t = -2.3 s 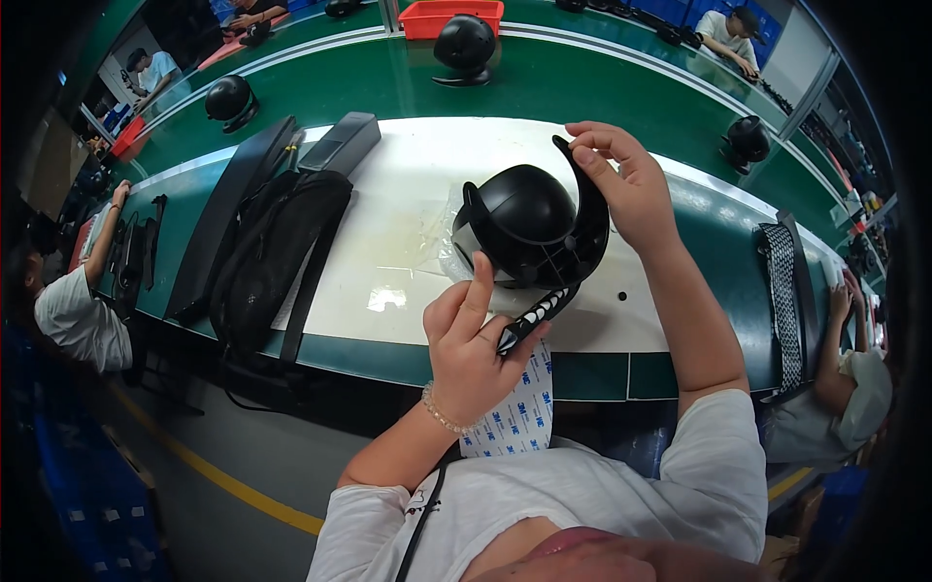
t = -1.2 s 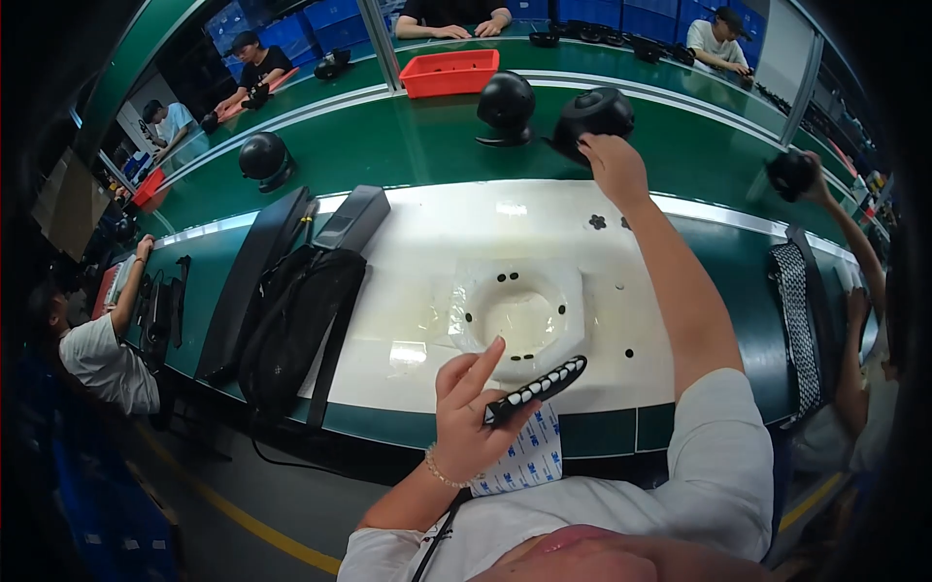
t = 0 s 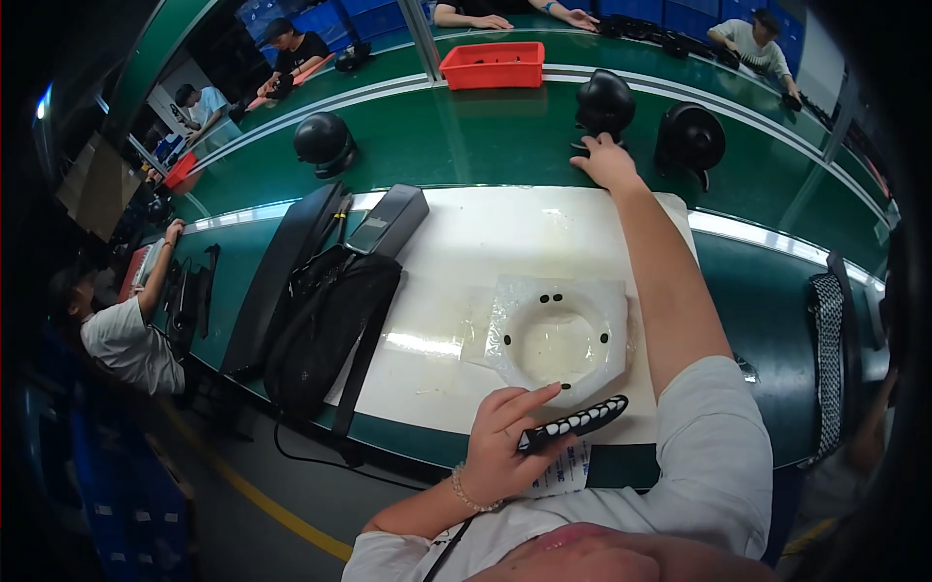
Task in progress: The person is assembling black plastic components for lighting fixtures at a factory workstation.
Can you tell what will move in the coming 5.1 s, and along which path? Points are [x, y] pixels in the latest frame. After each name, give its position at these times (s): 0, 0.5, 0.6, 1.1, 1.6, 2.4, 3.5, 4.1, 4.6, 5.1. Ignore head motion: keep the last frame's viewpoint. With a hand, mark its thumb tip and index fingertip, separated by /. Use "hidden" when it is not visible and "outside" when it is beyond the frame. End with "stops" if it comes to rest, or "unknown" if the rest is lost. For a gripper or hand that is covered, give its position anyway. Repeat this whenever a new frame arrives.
black round fixture with crescent base: [604, 105] [580, 305] [572, 349] [561, 325] [561, 325] [561, 325] [559, 326] [571, 326] [569, 325] [576, 319]
left hand: [564, 439]/[547, 428] [558, 436]/[554, 410] [556, 438]/[556, 410] [547, 432]/[541, 403] [547, 429]/[533, 425] [553, 436]/[536, 432] [558, 427]/[548, 419] [563, 414]/[558, 404] stops
right hand: [581, 152]/[590, 136] [653, 206]/[633, 211] [638, 252]/[618, 255] [600, 439]/[618, 385] [607, 422]/[609, 395] [601, 429]/[601, 430] [605, 368]/[622, 302] [602, 397]/[584, 384] [603, 386]/[596, 333] [617, 415]/[596, 398]

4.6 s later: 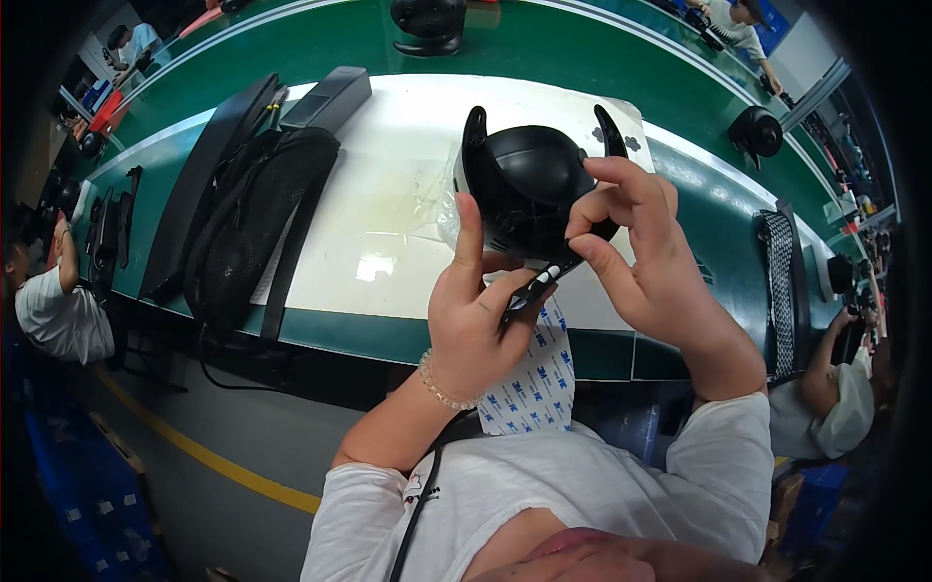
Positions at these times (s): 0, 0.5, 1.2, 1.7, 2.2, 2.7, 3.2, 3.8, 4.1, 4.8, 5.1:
black strip of adhesive pads: [536, 287] [535, 287] [530, 289] [533, 290] [553, 276] [535, 291] [535, 296] [528, 298] [519, 296] [533, 284] [532, 285]
left hand: [530, 286]/[531, 270] [530, 286]/[530, 272] [534, 287]/[526, 274] [539, 288]/[527, 276] [547, 289]/[529, 277] [528, 299]/[519, 281] [531, 302]/[523, 285] [528, 303]/[521, 288] [517, 298]/[507, 285] [545, 289]/[512, 278] [543, 289]/[513, 277]
right hand: [585, 244]/[585, 169] [599, 284]/[585, 249] [627, 210]/[626, 205] [626, 229]/[628, 217] [618, 249]/[617, 214] [563, 304]/[565, 294] [566, 317]/[570, 307] [561, 305]/[564, 287] [541, 327]/[551, 325] [543, 234]/[557, 137] [532, 229]/[531, 141]

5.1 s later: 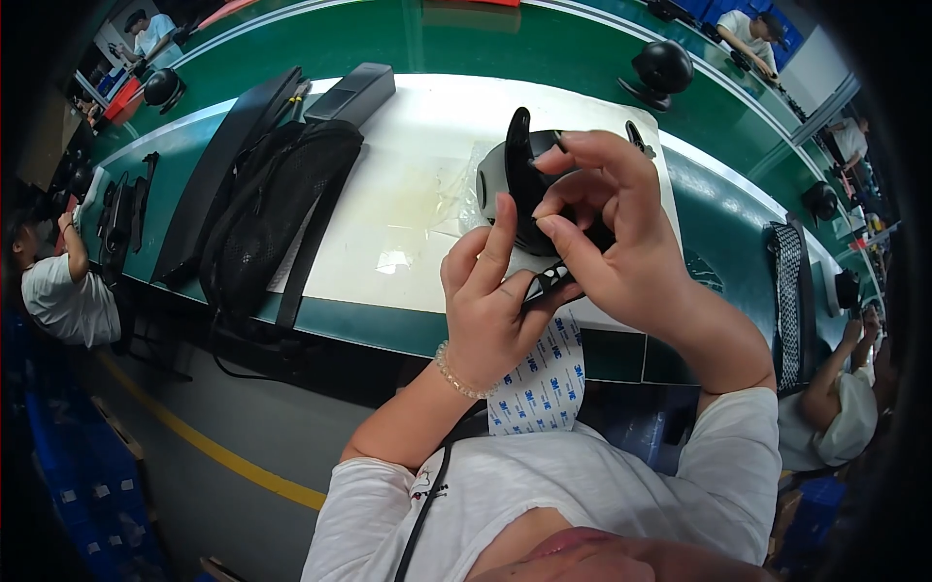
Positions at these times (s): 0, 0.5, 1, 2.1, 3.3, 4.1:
black round fixture with crescent base: [548, 192] [549, 194] [544, 195] [568, 195] [573, 199] [581, 47]
left hand: [561, 289]/[532, 275] [565, 290]/[534, 281] [569, 291]/[533, 282] [560, 291]/[525, 283] [552, 307]/[526, 294] [544, 322]/[529, 303]
right hand: [555, 228]/[560, 142] [574, 195]/[604, 92] [535, 141]/[546, 60] [649, 155]/[647, 151] [631, 140]/[615, 152] [577, 88]/[588, 81]

